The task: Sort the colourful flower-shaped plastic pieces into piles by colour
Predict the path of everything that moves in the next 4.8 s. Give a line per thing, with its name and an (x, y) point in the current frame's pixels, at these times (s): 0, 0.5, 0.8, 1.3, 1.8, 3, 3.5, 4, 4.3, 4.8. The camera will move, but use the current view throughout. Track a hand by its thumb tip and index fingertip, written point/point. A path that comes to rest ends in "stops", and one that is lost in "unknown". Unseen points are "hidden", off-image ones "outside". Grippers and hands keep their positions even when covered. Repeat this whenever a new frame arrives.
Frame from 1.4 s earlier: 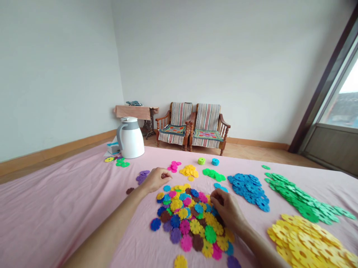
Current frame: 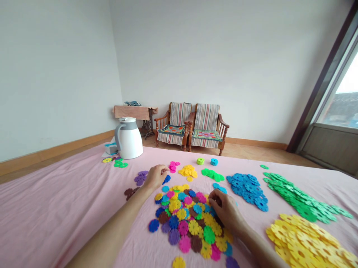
dark blue flower piece: (192, 194) (192, 194) (182, 185) (168, 173) (167, 177) hidden hidden hidden hidden hidden
green flower piece: hidden hidden hidden hidden hidden (176, 191) (177, 191) (190, 194) (204, 195) (218, 183)
left hand: (168, 173)/(171, 173) (196, 197)/(201, 198) (196, 195)/(197, 198) (167, 171)/(167, 176) (166, 172)/(169, 173) (173, 189)/(182, 190) (178, 194)/(186, 193) (191, 194)/(195, 189) (191, 192)/(193, 188) (181, 186)/(185, 187)
right hand: (212, 200)/(211, 203) (212, 200)/(211, 203) (212, 200)/(211, 203) (212, 201)/(211, 203) (212, 200)/(211, 203) (212, 200)/(211, 203) (212, 200)/(211, 203) (202, 199)/(200, 201) (206, 196)/(210, 203) (217, 189)/(216, 196)

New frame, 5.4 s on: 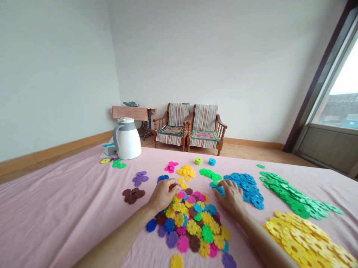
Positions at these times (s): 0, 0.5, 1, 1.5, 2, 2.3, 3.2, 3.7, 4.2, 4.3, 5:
yellow flower piece: (181, 180) (181, 180) (181, 180) (181, 180) (181, 180) (181, 179) (182, 174) (184, 173) hidden hidden hidden
yellow flower piece: hidden hidden hidden hidden hidden hidden (180, 183) (181, 182) (185, 177) (188, 178) hidden
yellow flower piece: (184, 187) (184, 187) (184, 187) (184, 187) (184, 187) (184, 187) (184, 187) (184, 187) (184, 187) (184, 187) (185, 177)
light blue flower piece: (213, 185) (213, 185) (213, 191) (214, 193) hidden hidden hidden hidden hidden hidden hidden
left hand: (179, 187)/(182, 188) (178, 187)/(182, 188) (177, 186)/(181, 187) (175, 187)/(179, 187) (176, 184)/(182, 181) (180, 183)/(183, 184) (179, 179)/(182, 178) (178, 186)/(180, 182) (182, 183)/(184, 181) (183, 187)/(186, 185) (182, 179)/(183, 177)
right hand: (216, 189)/(217, 187) (212, 189)/(212, 182) (209, 196)/(209, 190) (219, 181)/(217, 177) (208, 196)/(204, 194) (208, 195)/(204, 197) (207, 196)/(203, 199) stops

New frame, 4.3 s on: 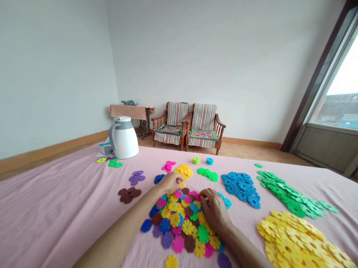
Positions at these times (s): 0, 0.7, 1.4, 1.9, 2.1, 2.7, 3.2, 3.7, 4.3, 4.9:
yellow flower piece: (182, 185) (181, 176) (181, 176) hidden hidden hidden hidden hidden hidden hidden
yellow flower piece: hidden hidden (171, 194) (172, 189) (174, 185) (180, 176) hidden hidden hidden hidden
pink flower piece: (178, 194) (178, 194) (178, 194) (178, 194) (178, 194) (178, 194) (181, 195) (182, 189) (164, 167) (168, 167)
left hand: (180, 187)/(182, 185) (179, 179)/(180, 176) (166, 198)/(172, 193) (170, 191)/(172, 188) (170, 187)/(172, 186) (178, 176)/(179, 176) (180, 202)/(182, 194) (180, 191)/(180, 187) (163, 168)/(164, 166) (189, 203)/(194, 201)

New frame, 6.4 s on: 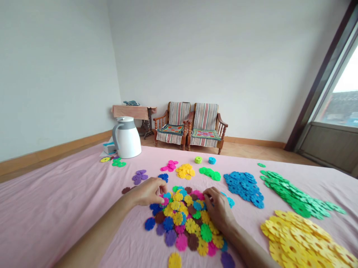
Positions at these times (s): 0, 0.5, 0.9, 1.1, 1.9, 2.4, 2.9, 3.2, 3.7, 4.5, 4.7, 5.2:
pink flower piece: (164, 202) (163, 197) (165, 174) (168, 167) (168, 169) hidden hidden hidden hidden hidden hidden hidden
pink flower piece: (160, 198) (160, 198) (160, 198) (160, 198) (160, 197) (164, 179) hidden hidden hidden hidden hidden hidden
pink flower piece: hidden hidden hidden hidden hidden hidden (197, 194) (197, 194) (197, 194) (198, 196) (198, 195) (190, 197)
left hand: (163, 201)/(166, 196) (166, 203)/(168, 203) (167, 174)/(167, 173) (166, 168)/(167, 166) (161, 206)/(163, 198) (163, 179)/(164, 177) (171, 178)/(174, 176) (178, 194)/(182, 196) (180, 198)/(182, 201) (181, 198)/(183, 201) (182, 197)/(184, 199) (187, 199)/(190, 198)
right hand: (207, 196)/(203, 199) (207, 196)/(203, 199) (207, 195)/(203, 200) (207, 196)/(203, 200) (206, 197)/(203, 201) (206, 196)/(203, 201) (205, 196)/(203, 202) (203, 198)/(201, 204) (201, 195)/(196, 190) (198, 198)/(198, 196) (198, 194)/(199, 196) (194, 197)/(193, 199)

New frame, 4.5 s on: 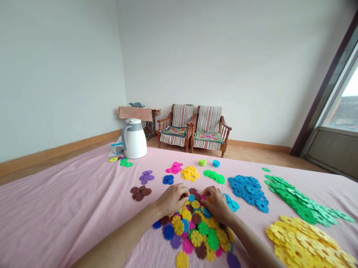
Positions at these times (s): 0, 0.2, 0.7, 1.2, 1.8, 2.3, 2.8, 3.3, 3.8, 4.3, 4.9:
pink flower piece: (204, 197) (204, 197) (197, 198) (174, 169) hidden hidden hidden hidden hidden hidden hidden
pink flower piece: hidden hidden hidden hidden hidden (189, 192) (190, 192) (190, 186) (175, 167) (176, 168) hidden
pink flower piece: hidden hidden hidden hidden hidden hidden hidden (188, 191) (188, 191) (188, 190) (173, 169)
left hand: (188, 198)/(189, 202) (189, 198)/(191, 200) (194, 199)/(196, 199) (173, 173)/(174, 173) (187, 184)/(191, 183) (183, 190)/(186, 192) (188, 195)/(190, 192) (187, 184)/(186, 183) (173, 170)/(174, 170) (187, 195)/(189, 191) (170, 170)/(170, 168)
right hand: (204, 199)/(204, 197) (204, 196)/(205, 198) (201, 198)/(200, 199) (212, 190)/(210, 193) (212, 192)/(210, 195) (211, 192)/(210, 196) stops

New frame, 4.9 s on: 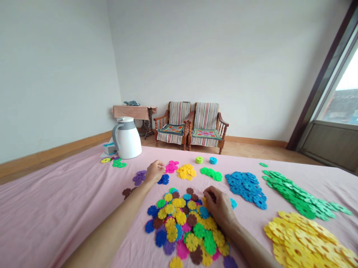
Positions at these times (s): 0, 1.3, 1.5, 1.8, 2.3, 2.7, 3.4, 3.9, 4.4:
yellow flower piece: (177, 202) (177, 201) (179, 192) (183, 174) (183, 175) hidden hidden hidden hidden
yellow flower piece: hidden hidden hidden (179, 194) (180, 194) (183, 179) (184, 177) hidden hidden
yellow flower piece: (168, 197) (168, 197) (168, 197) (168, 197) hidden hidden (168, 197) (168, 196) (177, 179)
left hand: (165, 169)/(165, 167) (175, 206)/(179, 201) (179, 190)/(181, 188) (181, 172)/(181, 169) (177, 197)/(180, 193) (180, 182)/(181, 179) (168, 199)/(169, 193) (168, 195)/(169, 193) (179, 182)/(178, 179)

